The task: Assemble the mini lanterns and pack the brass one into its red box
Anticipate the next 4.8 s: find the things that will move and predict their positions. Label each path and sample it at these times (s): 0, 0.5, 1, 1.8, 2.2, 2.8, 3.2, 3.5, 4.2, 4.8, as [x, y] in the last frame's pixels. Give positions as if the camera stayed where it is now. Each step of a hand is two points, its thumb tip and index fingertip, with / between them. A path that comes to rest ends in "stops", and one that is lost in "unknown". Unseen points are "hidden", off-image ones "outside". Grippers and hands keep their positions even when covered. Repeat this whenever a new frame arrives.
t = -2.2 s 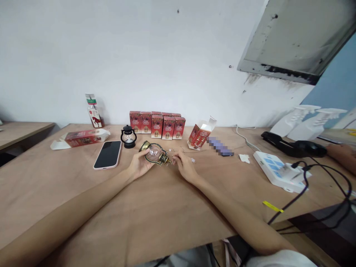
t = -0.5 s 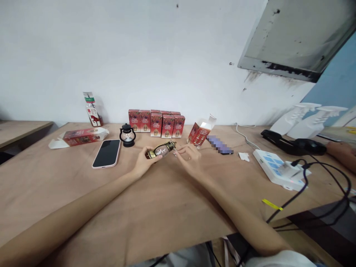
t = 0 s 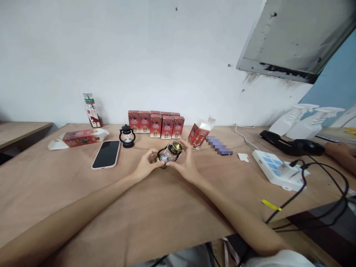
brass mini lantern: [169, 153] [192, 128] [191, 133] [160, 151] [169, 129] [169, 131] [167, 136] [167, 140] hidden hidden
red lantern box: [199, 134] [199, 134] [191, 142] [151, 160] [154, 154] [159, 155] [160, 155] [160, 155] [161, 155] [158, 157]
left hand: [166, 164]/[160, 156] [162, 156]/[158, 155] [156, 151]/[153, 152] [150, 153]/[152, 139] [159, 157]/[150, 137] [163, 161]/[156, 140] [163, 162]/[155, 133] [163, 164]/[154, 133] [163, 164]/[161, 136] [158, 163]/[163, 139]
right hand: [166, 163]/[175, 145] [184, 131]/[190, 128] [185, 135]/[192, 133] [157, 166]/[155, 148] [165, 129]/[164, 126] [161, 137]/[162, 126] [160, 146]/[162, 132] [164, 148]/[167, 141] [164, 149]/[162, 141] [162, 143]/[165, 127]

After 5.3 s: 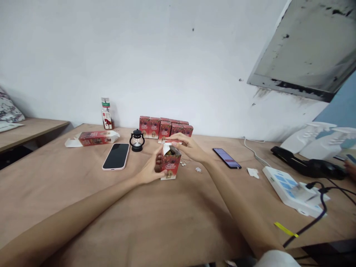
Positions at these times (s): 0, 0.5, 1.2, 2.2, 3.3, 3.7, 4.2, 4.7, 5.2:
red lantern box: [171, 162] [169, 162] [151, 128] [157, 132] stops
black mini lantern: [137, 140] [137, 140] [137, 140] [145, 140] [166, 160] [166, 163] [167, 164] [165, 160] [165, 160]
silver button battery: [181, 162] [181, 162] [181, 162] [181, 162] [174, 164] [171, 164] [168, 167] hidden hidden
left hand: [170, 172]/[163, 144] [169, 170]/[162, 140] [162, 171]/[161, 159] [160, 155]/[158, 148] [164, 165]/[165, 155] [166, 168]/[163, 159] stops
right hand: [172, 143]/[166, 141] [172, 148]/[162, 142] [156, 132]/[154, 116] [155, 141]/[152, 138] [183, 158]/[180, 160] [174, 168]/[171, 170] [171, 170]/[164, 169] [185, 163]/[180, 161] [185, 168]/[180, 166]

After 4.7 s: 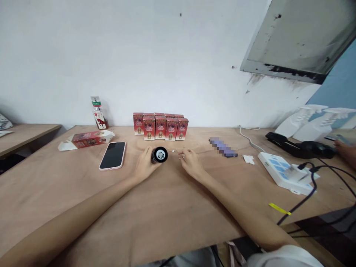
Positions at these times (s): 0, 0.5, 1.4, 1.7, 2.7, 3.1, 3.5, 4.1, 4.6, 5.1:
black mini lantern: [160, 155] [160, 156] [164, 162] [164, 162] [160, 156] [164, 161] [164, 162] [162, 158] [159, 154] [164, 158]
white battery cover: [195, 161] [195, 161] [195, 161] [195, 161] [195, 161] [195, 161] [195, 161] [192, 158] [191, 157] [169, 159]
silver button battery: [182, 158] [182, 158] [182, 158] [182, 158] [173, 160] [168, 162] [167, 162] hidden hidden hidden
left hand: [160, 161]/[158, 152] [161, 161]/[158, 154] [162, 165]/[163, 159] [161, 165]/[163, 159] [162, 161]/[159, 153] [167, 165]/[167, 157] [166, 165]/[165, 158] [164, 163]/[161, 155] [160, 160]/[157, 151] [165, 163]/[163, 153]
right hand: [182, 157]/[177, 155] [182, 161]/[177, 160] [170, 164]/[169, 165] [169, 168]/[165, 169] [185, 159]/[179, 160] [169, 161]/[169, 165] [169, 162]/[168, 162] [182, 150]/[183, 148] [192, 161]/[189, 161] [170, 162]/[168, 159]

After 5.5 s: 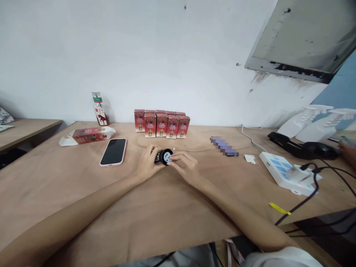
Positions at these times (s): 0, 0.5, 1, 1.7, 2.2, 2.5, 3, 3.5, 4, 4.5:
black mini lantern: [165, 156] [166, 157] [166, 159] [166, 159] [166, 159] [166, 158] [160, 150] [160, 151] [163, 155] [163, 156]
white battery cover: [169, 159] [170, 156] [169, 159] [169, 159] [168, 159] [168, 158] [162, 150] [162, 151] [165, 155] [165, 156]
tiny white fastener: [174, 149] [174, 149] [174, 149] [174, 149] [174, 149] [174, 149] [174, 149] [170, 153] [167, 156] [167, 157]
left hand: [167, 162]/[165, 151] [167, 162]/[166, 152] [168, 164]/[167, 154] [167, 163]/[167, 154] [167, 162]/[166, 153] [167, 161]/[165, 152] [159, 155]/[158, 146] [160, 156]/[159, 147] [163, 159]/[163, 150] [163, 161]/[163, 151]
right hand: [169, 162]/[168, 161] [175, 156]/[173, 156] [173, 158]/[171, 160] [170, 160]/[172, 157] [172, 159]/[170, 161] [175, 156]/[174, 158] [176, 151]/[172, 148] [177, 148]/[175, 149] [170, 159]/[168, 159] [169, 161]/[165, 162]

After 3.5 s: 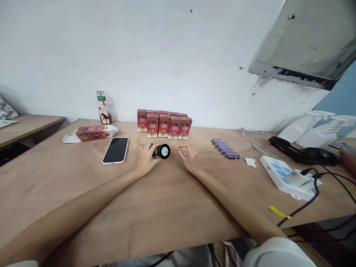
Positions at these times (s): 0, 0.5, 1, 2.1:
black mini lantern: [162, 151] [165, 155] [165, 156] [154, 143]
white battery cover: [165, 151] [167, 155] [167, 156] [156, 139]
left hand: [162, 156]/[161, 147] [165, 159]/[165, 150] [165, 160]/[165, 151] [157, 147]/[152, 136]
right hand: [179, 149]/[177, 149] [172, 159]/[170, 159] [171, 161]/[167, 161] [180, 152]/[182, 147]

